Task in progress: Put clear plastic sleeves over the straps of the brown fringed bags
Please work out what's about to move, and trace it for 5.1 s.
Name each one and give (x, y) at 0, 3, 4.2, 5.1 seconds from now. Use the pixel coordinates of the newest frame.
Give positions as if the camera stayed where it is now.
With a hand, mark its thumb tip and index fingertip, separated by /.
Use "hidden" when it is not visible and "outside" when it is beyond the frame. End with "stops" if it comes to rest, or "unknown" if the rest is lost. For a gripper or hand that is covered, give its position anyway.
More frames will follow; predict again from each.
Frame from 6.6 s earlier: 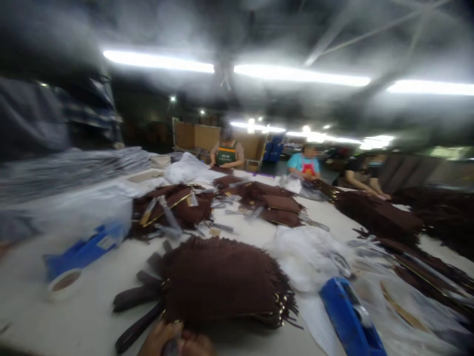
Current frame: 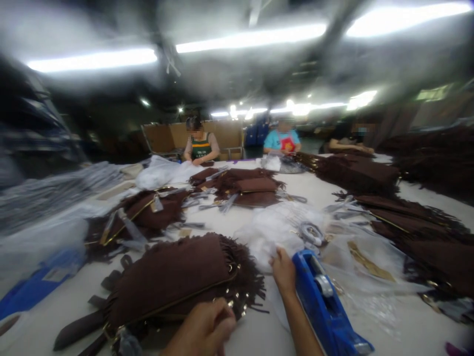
long clear plastic sleeve: hidden (304, 300) outside outside
right hand: (276, 258)/(273, 250) (326, 293)/(322, 306) outside outside

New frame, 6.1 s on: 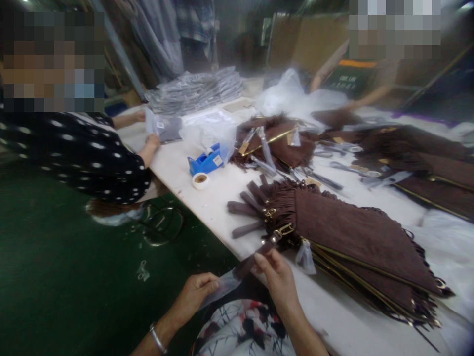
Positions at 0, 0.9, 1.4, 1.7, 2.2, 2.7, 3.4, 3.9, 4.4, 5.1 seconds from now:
long clear plastic sleeve: (221, 289) (235, 298) (243, 279) (251, 277) (263, 258) (276, 249) (267, 260) (266, 268) (275, 267) (266, 267)
left hand: (219, 283)/(222, 288) (239, 280)/(245, 277) (248, 278)/(252, 276) (257, 267)/(258, 274) (264, 244)/(271, 254) (280, 232)/(285, 234) (272, 237)/(276, 233) (280, 239)/(279, 245) (276, 240)/(277, 241) (281, 242)/(278, 242)
right hand: (257, 254)/(257, 258) (260, 257)/(263, 262) (260, 257)/(265, 264) (267, 256)/(265, 258) (286, 239)/(278, 237) (286, 247)/(283, 238) (289, 243)/(285, 242) (288, 245)/(283, 245) (285, 249)/(281, 247) (286, 248)/(284, 245)

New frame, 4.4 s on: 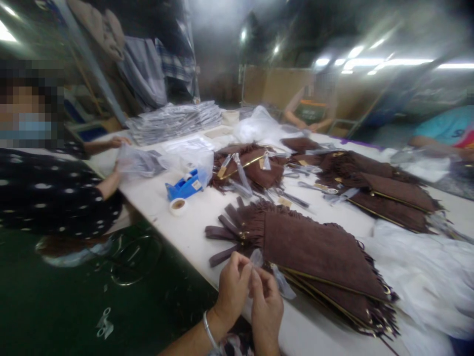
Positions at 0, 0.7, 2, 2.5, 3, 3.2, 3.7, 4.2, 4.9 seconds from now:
long clear plastic sleeve: (247, 295) (238, 297) hidden hidden (230, 322) (235, 318) (229, 309) (235, 309) (233, 311)
right hand: (256, 273)/(254, 271) (256, 273)/(256, 269) outside unknown

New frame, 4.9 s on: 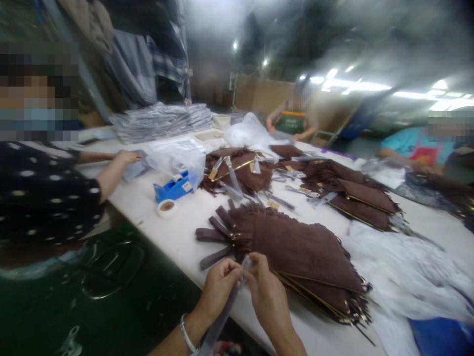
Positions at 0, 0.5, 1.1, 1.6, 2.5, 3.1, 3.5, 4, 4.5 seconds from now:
long clear plastic sleeve: (225, 311) (231, 303) (238, 295) (242, 291) (240, 312) (244, 313) (244, 316) (232, 318) (240, 330)
left hand: (240, 270)/(241, 274) (242, 270)/(242, 273) (240, 271)/(241, 268) (243, 279)/(248, 274) (247, 275)/(243, 278) (246, 278)/(246, 276) (250, 281)/(250, 278) (258, 277)/(254, 286) (251, 267)/(255, 277)
right hand: (252, 274)/(250, 259) (252, 275)/(255, 268) (248, 277)/(242, 275) (249, 267)/(242, 275) (253, 270)/(244, 271) (253, 270)/(245, 270) (252, 270)/(245, 269) (262, 290)/(253, 283) (294, 297)/(284, 285)

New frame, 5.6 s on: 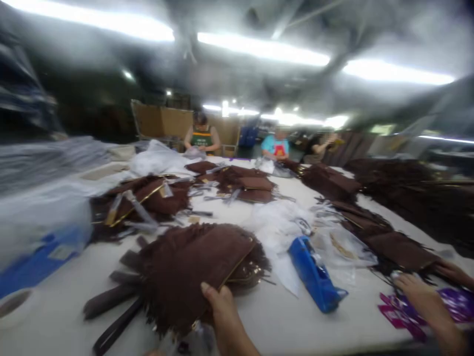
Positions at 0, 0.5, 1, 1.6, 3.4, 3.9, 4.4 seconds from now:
brown fringed bag: (199, 272) (262, 228) hidden hidden (369, 235) stops
small clear plastic sleeve: hidden hidden hidden hidden (289, 278) (280, 320) (221, 341)
right hand: (204, 281)/(200, 275) (278, 220)/(272, 217) unknown

